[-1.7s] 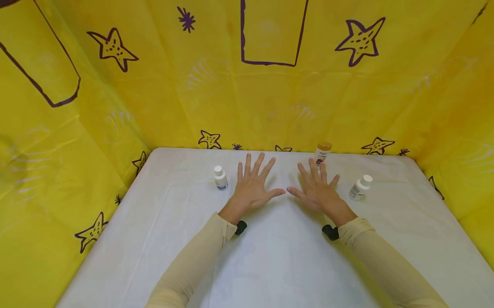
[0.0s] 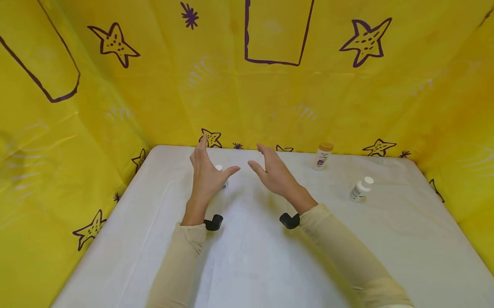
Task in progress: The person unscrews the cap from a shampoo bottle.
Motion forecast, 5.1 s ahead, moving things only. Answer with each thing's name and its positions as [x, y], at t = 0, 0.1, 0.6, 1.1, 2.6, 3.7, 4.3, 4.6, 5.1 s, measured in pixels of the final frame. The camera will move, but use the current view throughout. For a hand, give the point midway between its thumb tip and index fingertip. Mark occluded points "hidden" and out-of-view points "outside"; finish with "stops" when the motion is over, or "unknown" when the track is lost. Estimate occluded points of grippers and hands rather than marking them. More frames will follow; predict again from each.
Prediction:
small white bottle with blue label: [224, 183] [224, 183] [224, 183] [219, 179] [228, 174] [262, 174] [274, 171] [276, 172] [279, 177]
small white screw cap: [218, 168] [218, 168] [218, 168] [217, 168] [234, 168] [269, 164] [285, 164] [288, 165] [288, 170]
left hand: [219, 151] [217, 154] [213, 160] [216, 171] [233, 175] [266, 176] [279, 174] [281, 176] [283, 182]
right hand: [250, 154] [245, 154] [230, 159] [217, 166] [229, 170] [265, 163] [279, 163] [282, 165] [282, 170]

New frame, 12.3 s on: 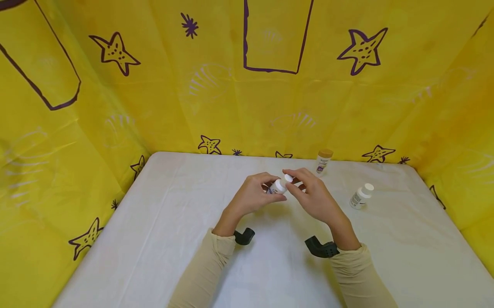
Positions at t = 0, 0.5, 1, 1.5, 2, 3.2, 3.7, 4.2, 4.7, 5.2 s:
small white bottle with blue label: [278, 187] [280, 189] [278, 188] [280, 189] [281, 190] [230, 159] [219, 162] [211, 165] [210, 167] [210, 169]
small white screw cap: [288, 178] [290, 181] [289, 180] [293, 179] [293, 179] [259, 167] [240, 170] [230, 177] stops
left hand: [283, 192] [285, 194] [283, 193] [286, 194] [286, 196] [234, 156] [222, 159] [213, 163] [211, 166] [211, 168]
right hand: [282, 179] [285, 184] [283, 180] [285, 180] [288, 181] [255, 168] [235, 172] [226, 179] [227, 182] [228, 183]

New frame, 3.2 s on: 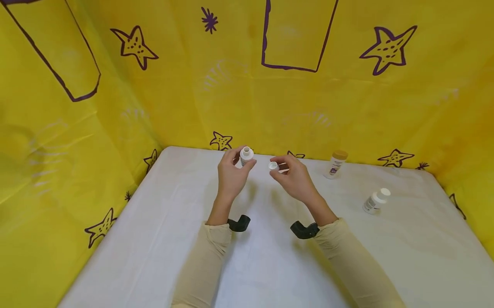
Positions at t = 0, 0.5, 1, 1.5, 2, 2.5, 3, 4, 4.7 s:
small white bottle with blue label: [245, 157] [234, 160] [225, 162] [223, 164] [224, 167] [223, 166] [228, 171] stops
small white screw cap: [273, 166] [253, 169] [242, 175] [243, 178] stops
left hand: [249, 154] [235, 157] [225, 160] [224, 163] [224, 165] [222, 163] [222, 152] [268, 157] [296, 157]
right hand: [268, 167] [248, 170] [237, 177] [239, 180] [240, 181] [239, 180] [257, 166] [311, 156] [338, 150]

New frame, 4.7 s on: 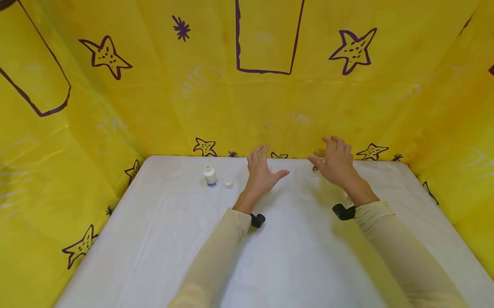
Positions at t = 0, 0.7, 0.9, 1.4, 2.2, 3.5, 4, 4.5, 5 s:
white bottle with orange lid: [316, 169] [316, 169] [316, 169] [315, 160] [316, 162] [293, 169] [287, 173] stops
left hand: [277, 157] [303, 155] [310, 155] [317, 155] [318, 168] [298, 173] [293, 176] [288, 178] [291, 179]
right hand: [316, 148] [321, 146] [319, 145] [317, 147] [316, 157] [291, 159] [287, 161] [281, 164] [282, 166]

